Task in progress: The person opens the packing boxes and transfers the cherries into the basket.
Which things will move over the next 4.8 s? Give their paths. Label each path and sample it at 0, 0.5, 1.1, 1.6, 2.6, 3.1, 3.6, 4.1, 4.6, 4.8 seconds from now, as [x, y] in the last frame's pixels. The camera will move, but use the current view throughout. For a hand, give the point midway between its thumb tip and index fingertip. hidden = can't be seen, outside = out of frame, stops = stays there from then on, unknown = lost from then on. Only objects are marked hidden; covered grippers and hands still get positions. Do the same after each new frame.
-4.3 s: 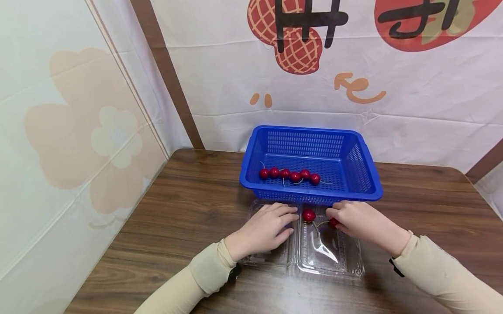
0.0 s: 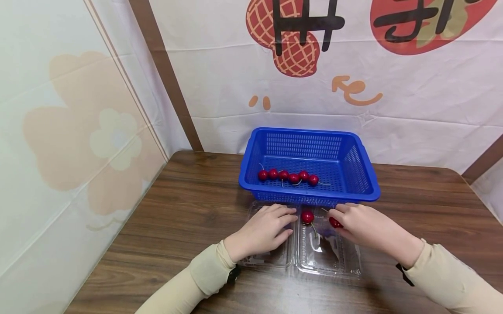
red cherry with stem: [336, 222] [341, 219] [345, 215] [345, 212] [342, 193] [339, 181] [335, 173] [331, 168] [328, 165] [326, 163]
right hand: [324, 224] [329, 222] [331, 217] [330, 214] [329, 197] [326, 186] [322, 177] [319, 174] [315, 170] [313, 167]

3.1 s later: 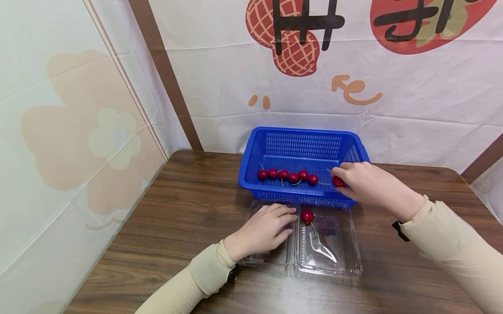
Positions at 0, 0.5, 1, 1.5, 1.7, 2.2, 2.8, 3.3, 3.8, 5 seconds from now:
red cherry with stem: [339, 181] [335, 173] [331, 168] [328, 165] [325, 162] [322, 159] [320, 161] [319, 163] [320, 167] [320, 178]
right hand: [326, 186] [322, 177] [318, 173] [315, 169] [313, 167] [310, 164] [309, 165] [308, 166] [310, 169] [311, 177]

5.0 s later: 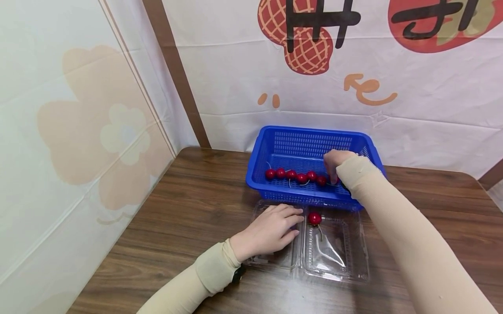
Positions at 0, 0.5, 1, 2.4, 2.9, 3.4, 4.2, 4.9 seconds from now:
right hand: [321, 178] [319, 180] [319, 180] [322, 162] [324, 166] [328, 173] [335, 189] [333, 203]

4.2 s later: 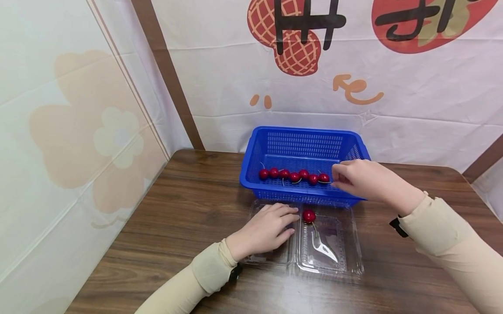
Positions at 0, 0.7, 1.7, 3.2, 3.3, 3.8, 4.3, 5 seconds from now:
right hand: [325, 186] [324, 199] [309, 218] [300, 216] [300, 216] [299, 217] [298, 219] [299, 223]

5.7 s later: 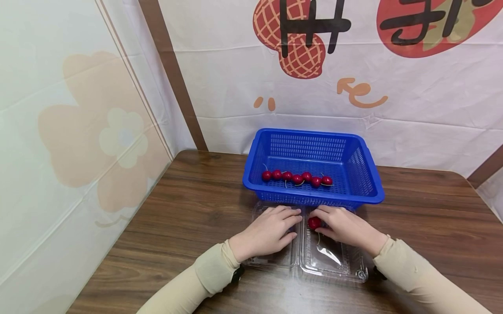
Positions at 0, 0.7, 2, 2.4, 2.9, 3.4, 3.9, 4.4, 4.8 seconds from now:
red cherry with stem: [314, 223] [321, 220] [333, 203] [337, 192] [339, 182] [339, 175] [336, 169] [332, 166] [330, 164]
right hand: [302, 224] [310, 221] [320, 204] [325, 196] [329, 185] [328, 179] [324, 172] [320, 170] [318, 168]

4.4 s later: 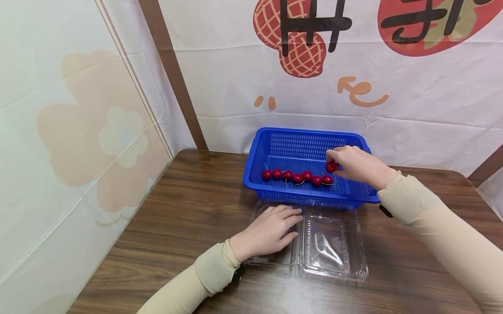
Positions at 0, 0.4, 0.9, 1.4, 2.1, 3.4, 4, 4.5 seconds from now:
red cherry with stem: [332, 166] [330, 163] [330, 163] [333, 166] [333, 170] [335, 180] [335, 181] hidden
right hand: [320, 170] [319, 168] [319, 168] [321, 168] [324, 171] [327, 177] [328, 180] unknown

